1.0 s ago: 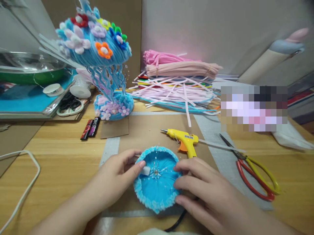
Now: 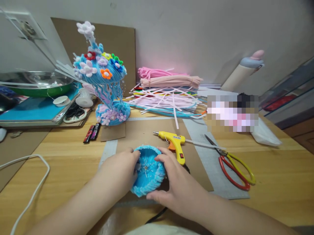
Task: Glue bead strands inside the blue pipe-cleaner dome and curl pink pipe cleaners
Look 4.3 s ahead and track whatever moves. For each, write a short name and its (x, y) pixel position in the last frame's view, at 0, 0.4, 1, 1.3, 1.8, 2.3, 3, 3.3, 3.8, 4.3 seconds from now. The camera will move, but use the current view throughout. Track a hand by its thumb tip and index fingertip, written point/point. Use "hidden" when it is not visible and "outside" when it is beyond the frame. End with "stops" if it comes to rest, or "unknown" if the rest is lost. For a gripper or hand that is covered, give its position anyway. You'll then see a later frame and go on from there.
blue pipe-cleaner dome with bead strands: (148, 171) (148, 170) (148, 170) (148, 170) (148, 170) (146, 168) (143, 125) (144, 79) hidden hidden
left hand: (133, 168)/(136, 166) (134, 162)/(136, 165) (134, 164)/(136, 165) (134, 164)/(136, 165) (134, 166)/(136, 164) (141, 191)/(143, 195) (101, 115)/(120, 105) (104, 78)/(115, 64) (107, 81)/(138, 57) (140, 112)/(148, 116)
right hand: (151, 196)/(154, 160) (151, 196)/(154, 161) (151, 195)/(154, 160) (151, 194)/(153, 160) (151, 196)/(154, 161) (156, 189)/(156, 153) unknown

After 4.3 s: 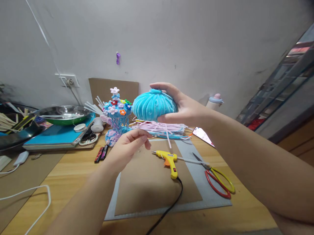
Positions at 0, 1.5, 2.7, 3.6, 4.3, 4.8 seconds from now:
blue pipe-cleaner dome with bead strands: (155, 106) (154, 109) (157, 110) (146, 168) (144, 182) (144, 184)
left hand: (148, 135)/(151, 137) (149, 133)/(149, 131) (142, 147)/(148, 145) (135, 152)/(142, 150) (140, 166)/(144, 163) (142, 167)/(146, 164)
right hand: (159, 120)/(150, 88) (162, 126)/(151, 86) (166, 128)/(156, 86) (160, 158)/(141, 167) (156, 179)/(153, 181) (152, 178)/(151, 178)

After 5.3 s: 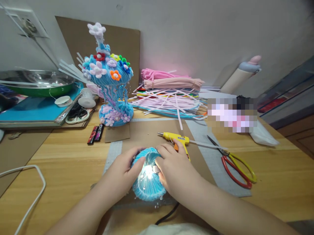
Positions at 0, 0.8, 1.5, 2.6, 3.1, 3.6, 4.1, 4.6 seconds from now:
blue pipe-cleaner dome with bead strands: (148, 174) (148, 174) (149, 168) (152, 168) (149, 168) (148, 168) (146, 165) (145, 166)
left hand: (146, 155)/(150, 151) (145, 155)/(149, 151) (140, 152)/(143, 145) (147, 165)/(152, 156) (142, 162)/(150, 150) (151, 168)/(155, 162) (146, 160)/(150, 159) (144, 159)/(148, 159)
right hand: (159, 168)/(159, 167) (159, 170)/(159, 167) (164, 160)/(163, 164) (169, 157)/(166, 154) (177, 167)/(164, 166) (172, 158)/(163, 154) (183, 151)/(177, 148) (185, 158)/(181, 162)

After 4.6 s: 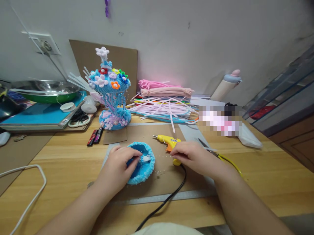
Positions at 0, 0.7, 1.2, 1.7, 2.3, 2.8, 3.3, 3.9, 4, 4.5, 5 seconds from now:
blue pipe-cleaner dome with bead strands: (139, 163) (138, 163) (139, 163) (140, 166) (141, 169) (143, 162) (145, 155) (141, 167) (142, 164) (144, 157) (146, 157)
left hand: (138, 157)/(142, 158) (138, 156)/(141, 156) (134, 157)/(141, 150) (133, 154)/(138, 146) (136, 150)/(139, 149) (133, 148)/(135, 144) (133, 159)/(129, 162) (128, 141)/(125, 142) (125, 139)/(122, 141) (123, 160)/(122, 159) (121, 153)/(124, 158)
right hand: (175, 156)/(171, 160) (164, 174)/(164, 176) (173, 187)/(170, 189) (153, 160)/(159, 165) (153, 145)/(156, 142) (156, 144)/(151, 150) (155, 150)/(153, 143) (154, 154)/(146, 152) (155, 153)/(147, 151) (159, 149)/(150, 145) (160, 147)/(151, 148)

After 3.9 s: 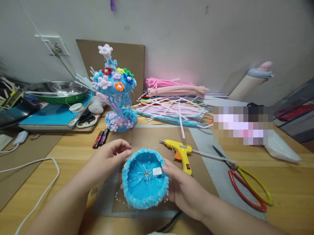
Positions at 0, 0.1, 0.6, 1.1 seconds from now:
blue pipe-cleaner dome with bead strands: (145, 179) (146, 175) (150, 167) (151, 167)
left hand: (132, 148)/(130, 148) (129, 146)/(126, 146) (126, 170)/(125, 168) (124, 163)/(127, 167)
right hand: (160, 165)/(151, 161) (162, 163)/(153, 160) (166, 159)/(156, 153) (168, 157)/(157, 157)

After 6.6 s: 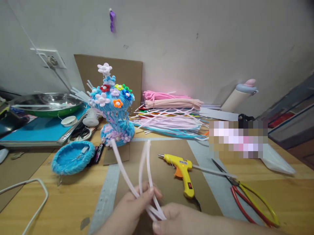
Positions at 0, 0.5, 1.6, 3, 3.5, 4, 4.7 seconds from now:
yellow hot glue gun: (182, 169) hidden (189, 200) outside (4, 205) (16, 191) (16, 191)
bunch of three pale pink pipe cleaners: (145, 197) (142, 193) (169, 183) (169, 183) (169, 183) (169, 183) (160, 191)
left hand: (154, 187)/(159, 193) (146, 176)/(147, 186) outside unknown

